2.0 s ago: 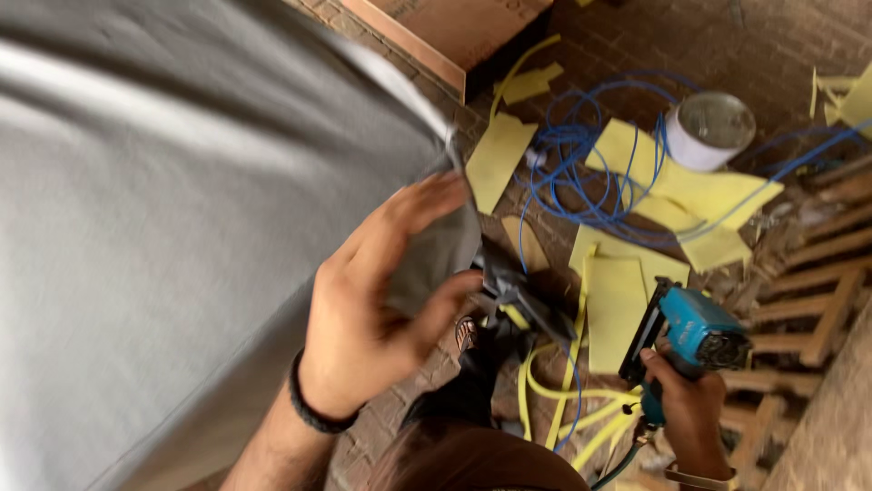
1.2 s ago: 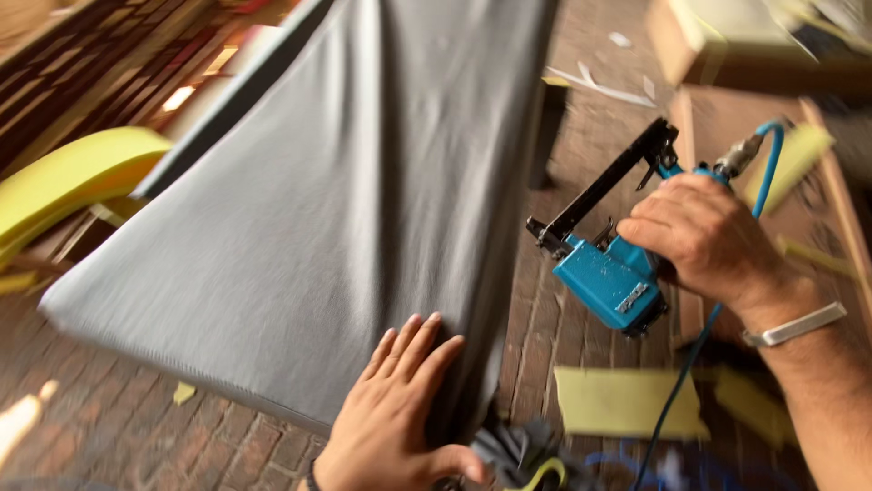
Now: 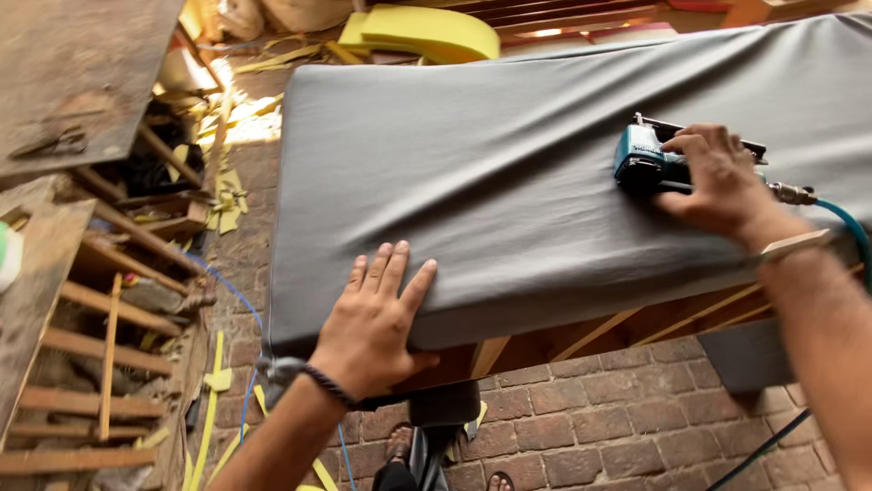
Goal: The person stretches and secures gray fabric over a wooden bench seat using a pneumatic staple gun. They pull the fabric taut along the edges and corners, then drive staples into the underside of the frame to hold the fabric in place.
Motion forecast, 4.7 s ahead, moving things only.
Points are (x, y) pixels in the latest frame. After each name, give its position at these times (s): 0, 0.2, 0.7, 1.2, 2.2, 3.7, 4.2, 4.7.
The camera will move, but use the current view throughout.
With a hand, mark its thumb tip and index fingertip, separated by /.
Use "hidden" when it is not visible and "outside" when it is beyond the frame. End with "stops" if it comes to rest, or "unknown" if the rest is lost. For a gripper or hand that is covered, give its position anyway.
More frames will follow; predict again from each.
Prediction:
blue pneumatic staple gun: (674, 161) (702, 164) (702, 164) (702, 164) (871, 131) outside stops
gray upholstery fabric: (572, 191) (591, 176) (584, 166) (618, 196) (644, 177) (748, 125) (827, 39) (818, 66)
left hand: (433, 362)/(433, 263) (436, 295)/(448, 264) (463, 311)/(440, 300) (476, 300)/(464, 289) (469, 175)/(453, 140) outside (839, 95)/(829, 99) outside
right hand: (665, 201)/(666, 145) (540, 312)/(528, 238) (516, 304)/(521, 281) (520, 283)/(532, 289) (866, 173)/outside outside outside outside

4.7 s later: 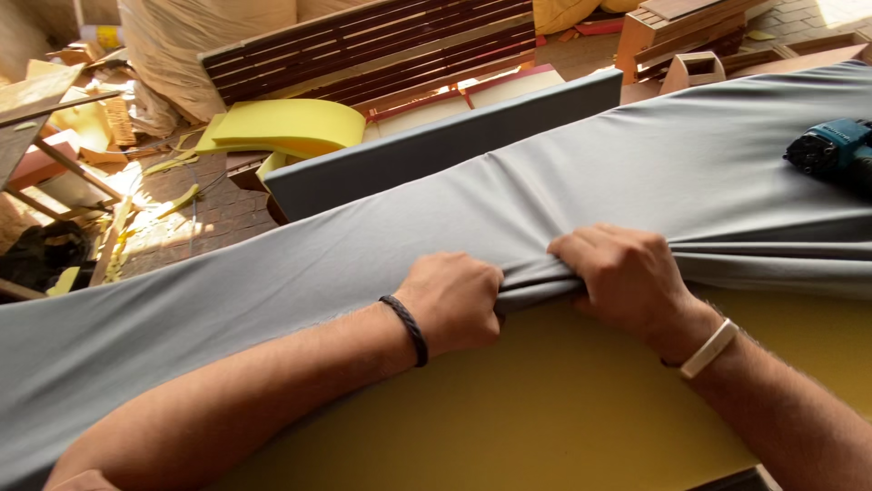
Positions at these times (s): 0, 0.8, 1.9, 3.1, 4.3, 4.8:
gray upholstery fabric: (450, 232) (410, 294) (437, 301) (374, 303) (319, 314) (332, 285)
left hand: (488, 315)/(484, 307) (423, 460)/(418, 456) (386, 479)/(403, 475) (382, 428)/(384, 415) (397, 390)/(394, 383) (382, 400)/(436, 367)
right hand: (571, 278)/(561, 252) (479, 410)/(486, 423) (579, 458)/(560, 438) (464, 432)/(483, 450) (416, 379)/(426, 401) (389, 426)/(396, 417)

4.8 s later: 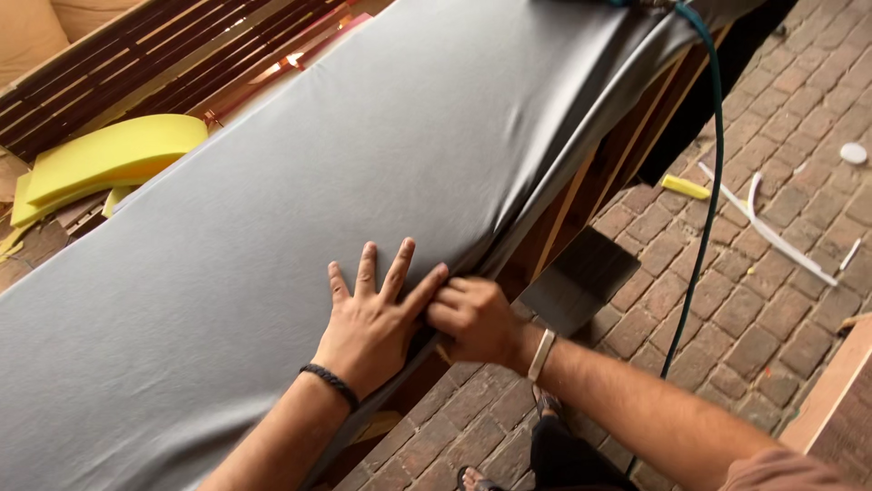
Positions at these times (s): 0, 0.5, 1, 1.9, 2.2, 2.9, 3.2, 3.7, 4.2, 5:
blue pneumatic staple gun: (643, 34) (643, 34) (583, 25) (516, 324) (520, 327) (534, 330) (667, 291) (799, 100) (591, 48) (687, 95)
gray upholstery fabric: (327, 232) (367, 187) (338, 257) (287, 298) (295, 295) (303, 285) (565, 38) stops
left hand: (417, 316)/(446, 265) (390, 311)/(435, 290) (426, 302)/(462, 279) (442, 308)/(460, 277) (437, 305)/(460, 275) (435, 294)/(474, 269) (484, 314)/(463, 223) (543, 202)/(508, 126) (597, 149)/(579, 125) (479, 16)/(466, 29)
right hand: (435, 327)/(437, 316) (579, 36)/outside (547, 60)/(551, 49) (532, 324)/(515, 302) (535, 328)/(508, 301) (555, 336)/(526, 303) (691, 304)/(673, 265) (817, 139)/(828, 102) (632, 49)/(580, 18) (523, 23)/(484, 9)

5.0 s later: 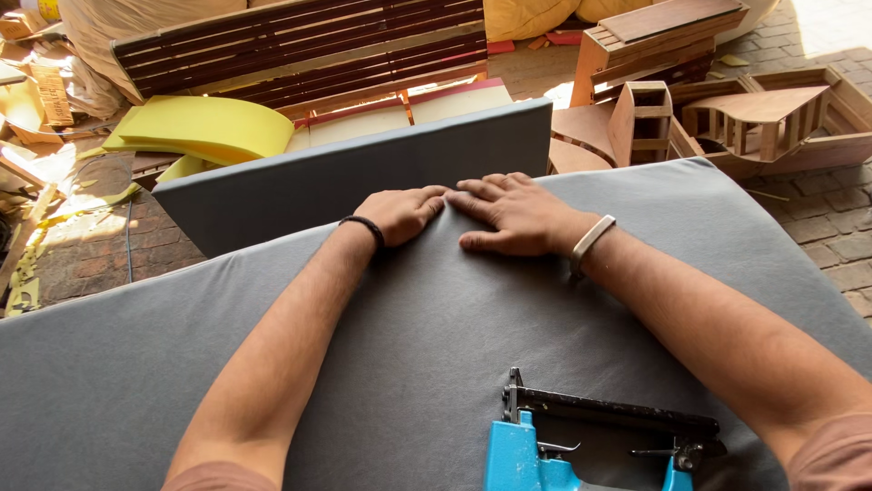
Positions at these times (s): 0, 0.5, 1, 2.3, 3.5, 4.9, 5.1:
blue pneumatic staple gun: (593, 447) (546, 436) (338, 431) outside outside hidden hidden
gray upholstery fabric: (409, 341) (409, 341) (409, 341) (326, 370) (322, 370) hidden (371, 323)
left hand: (437, 203)/(440, 196) (447, 238)/(447, 200) outside/(316, 366) (407, 476)/outside outside/(452, 451) (527, 241)/(559, 209) (590, 461)/(652, 416)
right hand: (466, 244)/(456, 193) outside/(520, 405) outside/(306, 468) (525, 444)/(531, 442) outside/(531, 437) unknown

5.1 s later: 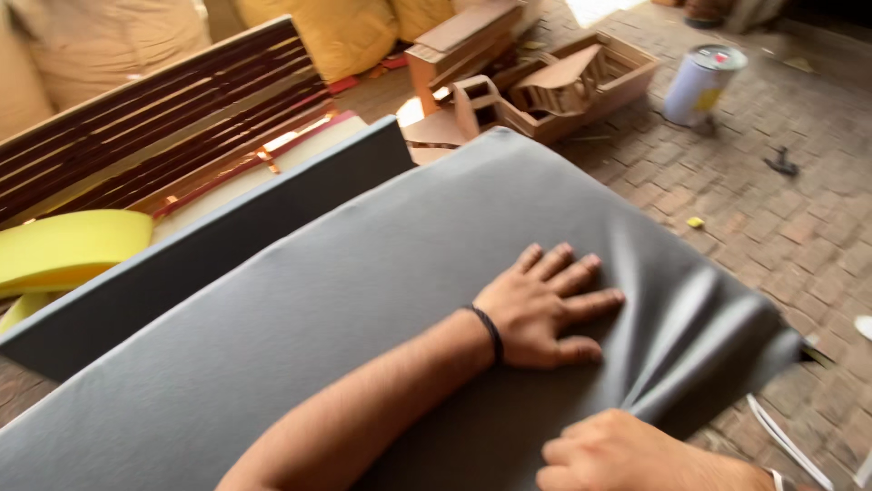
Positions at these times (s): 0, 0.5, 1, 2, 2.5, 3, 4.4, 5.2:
gray upholstery fabric: (368, 334) (379, 333) (339, 322) (400, 299) (449, 309) (435, 294) (434, 264) (373, 381)
left hand: (586, 347)/(609, 292) (631, 419)/(639, 330) (657, 402)/(671, 318) (657, 418)/(642, 323) (684, 413)/(648, 303) (688, 430)/(658, 304) (665, 299)/(703, 280) (689, 283)/(714, 249)
right hand: (569, 488)/(584, 481) (672, 374)/(700, 381) (520, 220)/(523, 171) (647, 304)/(636, 280) (724, 328)/(698, 342) (696, 279)/(663, 289) (674, 286)/(665, 268) outside

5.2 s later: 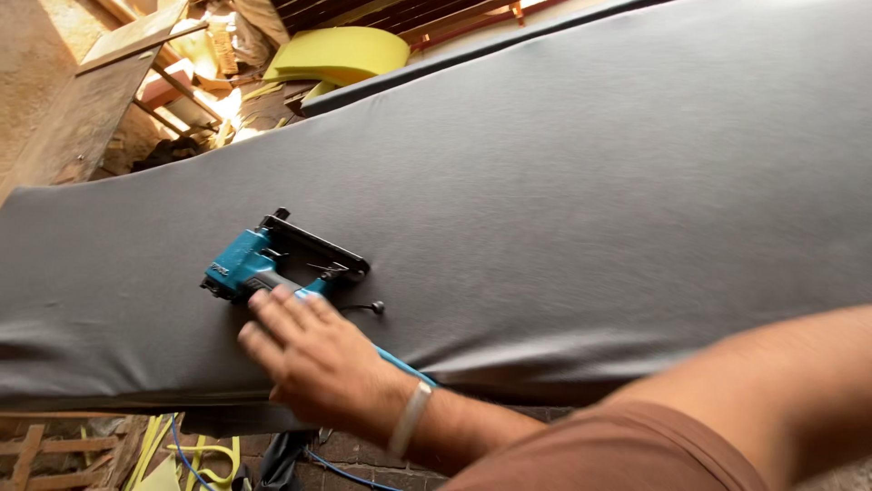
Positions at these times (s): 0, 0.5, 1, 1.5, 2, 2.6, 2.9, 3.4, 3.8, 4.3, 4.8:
blue pneumatic staple gun: (279, 269) (297, 354) (517, 390) (847, 444) outside outside outside (711, 148) stops
gray upholstery fabric: (450, 218) (455, 220) (501, 149) (523, 143) (522, 152) (383, 185) (383, 185) (383, 185) (380, 181) (375, 176) (379, 194)
left hand: (856, 261)/outside outside (820, 270)/outside (839, 269)/outside (824, 264)/outside (752, 275)/outside (553, 307)/(585, 231) (377, 322)/(376, 299) (404, 288)/(411, 288) (432, 248)/(425, 258) (469, 265)/(481, 217)
right hand: (283, 386)/(253, 331) (287, 381)/(293, 362) (436, 443)/(449, 387) (764, 432)/(798, 416) (812, 355)/(829, 342) (829, 367)/(845, 358) (862, 243)/outside (598, 220)/(611, 179) (503, 276)/(473, 257) (479, 247)/(505, 242) (461, 286)/(484, 295)

